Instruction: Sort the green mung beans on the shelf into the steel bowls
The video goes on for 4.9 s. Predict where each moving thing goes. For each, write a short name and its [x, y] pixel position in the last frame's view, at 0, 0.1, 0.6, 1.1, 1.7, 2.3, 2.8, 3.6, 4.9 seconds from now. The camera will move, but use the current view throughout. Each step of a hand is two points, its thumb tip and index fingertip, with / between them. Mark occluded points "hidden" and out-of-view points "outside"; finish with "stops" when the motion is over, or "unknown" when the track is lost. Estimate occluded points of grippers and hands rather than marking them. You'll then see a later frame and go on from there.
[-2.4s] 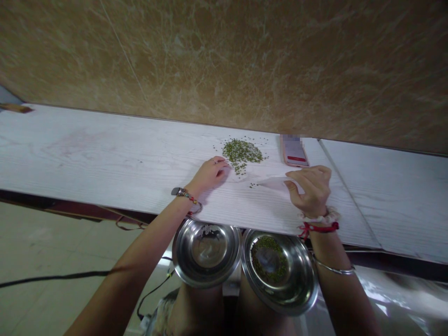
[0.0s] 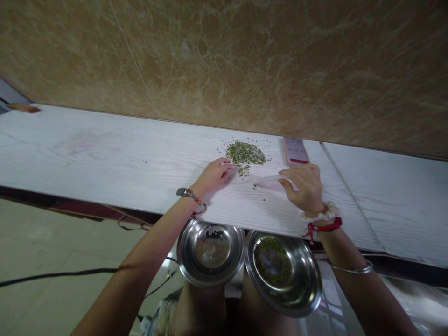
translucent white plastic scraper: [271, 182] [271, 183] [270, 196] [288, 225] [305, 235] [269, 179] [267, 174] [264, 177] [266, 181]
left hand: [227, 172]/[233, 170] [227, 172]/[233, 170] [232, 179]/[237, 180] [241, 191]/[244, 190] [240, 188]/[245, 187] [223, 167]/[230, 167] [225, 170]/[231, 171] stops
right hand: [279, 176]/[277, 176] [279, 178]/[276, 179] [282, 192]/[278, 194] [304, 223]/[297, 224] [321, 234]/[316, 234] [276, 171]/[274, 171] [275, 171]/[273, 171] [271, 174]/[268, 175] [277, 178]/[274, 180]

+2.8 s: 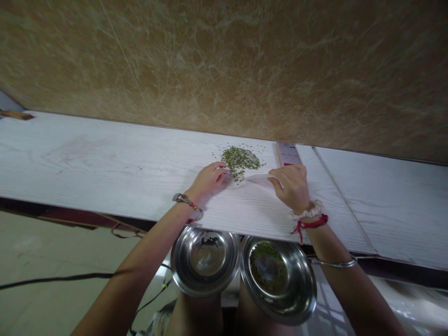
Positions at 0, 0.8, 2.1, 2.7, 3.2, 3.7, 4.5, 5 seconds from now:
translucent white plastic scraper: [260, 179] [258, 182] [260, 186] [265, 198] [284, 245] [265, 186] [252, 174] [252, 175]
left hand: [220, 175]/[226, 176] [222, 177]/[228, 177] [221, 177]/[228, 178] [231, 189]/[233, 189] [234, 197]/[237, 195] [215, 174]/[219, 172] stops
right hand: [268, 176]/[267, 176] [264, 179]/[262, 180] [270, 183]/[267, 184] [275, 196]/[273, 199] [302, 245]/[297, 243] [279, 184]/[277, 183] [259, 169]/[257, 170] [260, 170]/[256, 170]

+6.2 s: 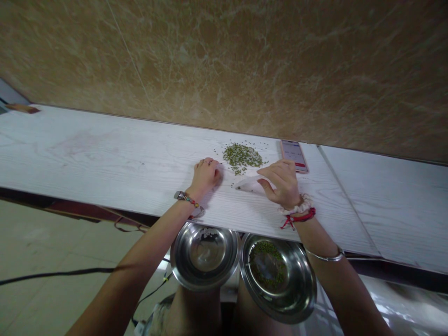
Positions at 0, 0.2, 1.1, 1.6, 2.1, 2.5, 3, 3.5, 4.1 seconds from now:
translucent white plastic scraper: [251, 184] [250, 180] [254, 185] [255, 183] [256, 182] [256, 186] [257, 182] [258, 175] [259, 173]
right hand: [258, 177]/[254, 176] [257, 176]/[254, 175] [261, 178]/[258, 178] [262, 177]/[259, 176] [263, 176]/[261, 175] [264, 178]/[261, 178] [264, 175]/[262, 175] [266, 170]/[264, 170] [268, 169]/[267, 169]

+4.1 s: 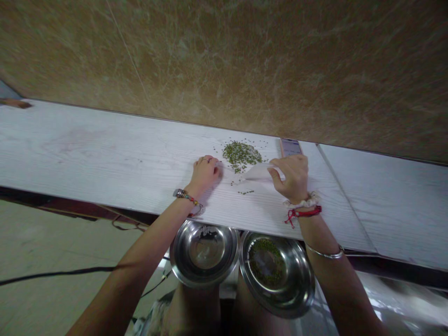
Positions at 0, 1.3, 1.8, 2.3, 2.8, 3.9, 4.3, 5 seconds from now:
translucent white plastic scraper: [259, 171] [249, 186] [253, 195] [255, 199] [264, 200] [275, 197] [273, 224] [276, 193]
right hand: [269, 167]/[267, 167] [260, 185]/[257, 185] [265, 191]/[261, 192] [266, 192]/[261, 195] [275, 196]/[269, 197] [288, 196]/[285, 195] [285, 227]/[281, 228] [290, 191]/[289, 192]

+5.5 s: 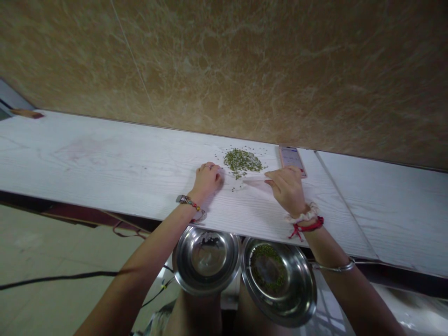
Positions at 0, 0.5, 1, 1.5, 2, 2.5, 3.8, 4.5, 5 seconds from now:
translucent white plastic scraper: [256, 181] [255, 186] [257, 191] [262, 195] [262, 195] [256, 191] [257, 185] [256, 187] [260, 192]
right hand: [264, 178]/[262, 178] [264, 185]/[258, 185] [269, 189]/[264, 189] [272, 192]/[268, 192] [272, 193]/[268, 192] [268, 189]/[265, 189] [264, 183]/[262, 182] [265, 185]/[262, 186] [269, 189]/[265, 189]

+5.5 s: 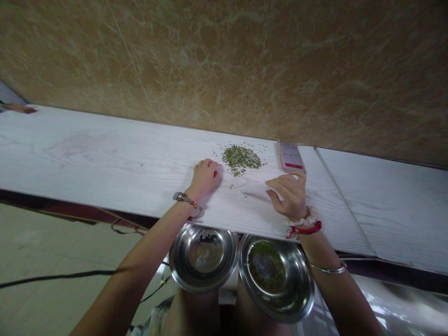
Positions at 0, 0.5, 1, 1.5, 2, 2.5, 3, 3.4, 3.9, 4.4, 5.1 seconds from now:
translucent white plastic scraper: [256, 189] [258, 194] [265, 201] [275, 220] [285, 244] [266, 195] [252, 181] [251, 179] [245, 177] [251, 177] [239, 192]
left hand: [215, 172]/[218, 167] [216, 173]/[220, 169] [220, 201]/[218, 186] [230, 217]/[226, 193] [232, 218]/[232, 197] [214, 183]/[210, 172] [213, 177]/[210, 169] [213, 178]/[211, 169] [214, 177]/[211, 169] [213, 177]/[212, 172] [215, 196]/[215, 182]
right hand: [268, 188]/[263, 188] [268, 190]/[264, 191] [274, 199]/[272, 200] [291, 218]/[287, 219] [303, 241]/[296, 241] [278, 192]/[276, 191] [259, 179]/[257, 178] [258, 177]/[256, 177] [252, 175]/[251, 175] [259, 174]/[257, 175] [244, 186]/[241, 186]

